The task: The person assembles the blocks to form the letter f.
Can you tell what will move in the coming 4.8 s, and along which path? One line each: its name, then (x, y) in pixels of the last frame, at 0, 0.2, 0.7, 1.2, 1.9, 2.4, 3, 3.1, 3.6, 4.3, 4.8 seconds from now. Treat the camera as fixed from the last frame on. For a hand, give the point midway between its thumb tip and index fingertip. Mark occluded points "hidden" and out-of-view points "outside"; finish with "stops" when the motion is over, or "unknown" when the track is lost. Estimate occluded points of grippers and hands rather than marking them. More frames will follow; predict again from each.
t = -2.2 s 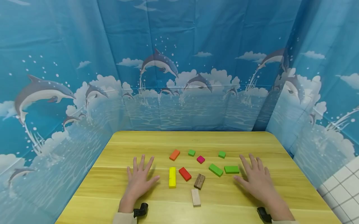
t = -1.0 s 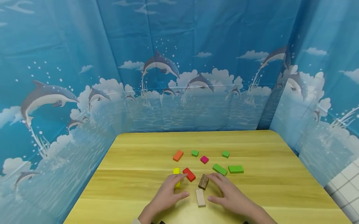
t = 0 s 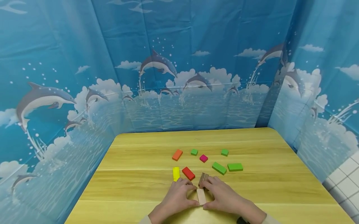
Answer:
pale wooden block: (201, 197) (202, 198) (205, 203) stops
long yellow block: (176, 174) (176, 174) (176, 174) (176, 174) (176, 174) (176, 177) (183, 175) (185, 176) (193, 179) (200, 182) (201, 182)
left hand: (205, 196) (207, 198) (209, 204) (207, 201) (185, 176) (186, 177) (192, 174) (194, 174) (201, 179) (209, 181) (206, 181)
right hand: (206, 198) (207, 200) (209, 206) stops

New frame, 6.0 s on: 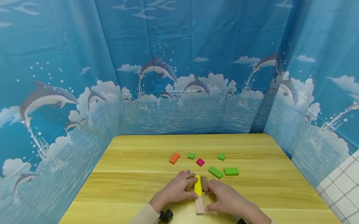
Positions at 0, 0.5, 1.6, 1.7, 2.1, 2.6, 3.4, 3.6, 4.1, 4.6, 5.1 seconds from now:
dark brown wooden block: (204, 184) (204, 184) (205, 183) (205, 183) (204, 182) (201, 172) (197, 169) stops
left hand: (204, 186) (205, 195) (206, 201) stops
right hand: (210, 200) (208, 183) (209, 184) (209, 183) (209, 182) (207, 172) (202, 168) stops

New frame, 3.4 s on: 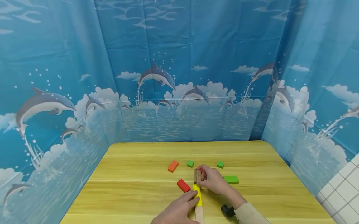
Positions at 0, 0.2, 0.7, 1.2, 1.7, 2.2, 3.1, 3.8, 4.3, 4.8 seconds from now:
left hand: (206, 210) (206, 210) (206, 209) (206, 210) (206, 210) (207, 210) (207, 210) (197, 189) (192, 188) (192, 188)

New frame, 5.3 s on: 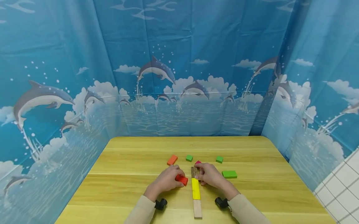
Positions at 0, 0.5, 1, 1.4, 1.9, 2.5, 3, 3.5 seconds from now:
red block: (182, 180) (181, 179) (182, 176) (183, 174) (184, 171) stops
left hand: (190, 182) (190, 180) (191, 177) (191, 175) (192, 173) (193, 172) stops

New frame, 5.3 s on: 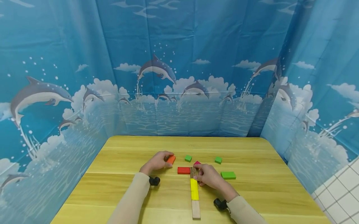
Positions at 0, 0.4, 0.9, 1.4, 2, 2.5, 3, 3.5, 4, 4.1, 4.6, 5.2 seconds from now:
orange block: (171, 160) (171, 159) (174, 159) (180, 158) (186, 158) (191, 160) stops
small green block: (188, 158) (188, 158) (188, 158) (188, 158) (191, 158) (196, 158) stops
left hand: (179, 159) (180, 159) (181, 157) (186, 157) (193, 157) (197, 158) (198, 160) (199, 160) (197, 160) (196, 160) (198, 164) (204, 183)
right hand: (199, 172) (199, 172) (199, 172) (199, 172) (199, 172) (199, 171) (199, 171) (199, 170) (199, 171) (199, 171) (204, 166) (220, 169)

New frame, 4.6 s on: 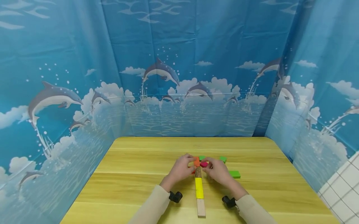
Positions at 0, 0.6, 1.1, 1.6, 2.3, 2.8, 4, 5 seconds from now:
long green block: hidden (218, 175) (217, 175) (217, 175) (211, 171) (208, 171) stops
left hand: (202, 164) (207, 182) stops
right hand: (208, 166) (223, 169) (224, 177) (224, 176) (217, 172) (214, 171) (213, 169) (218, 167)

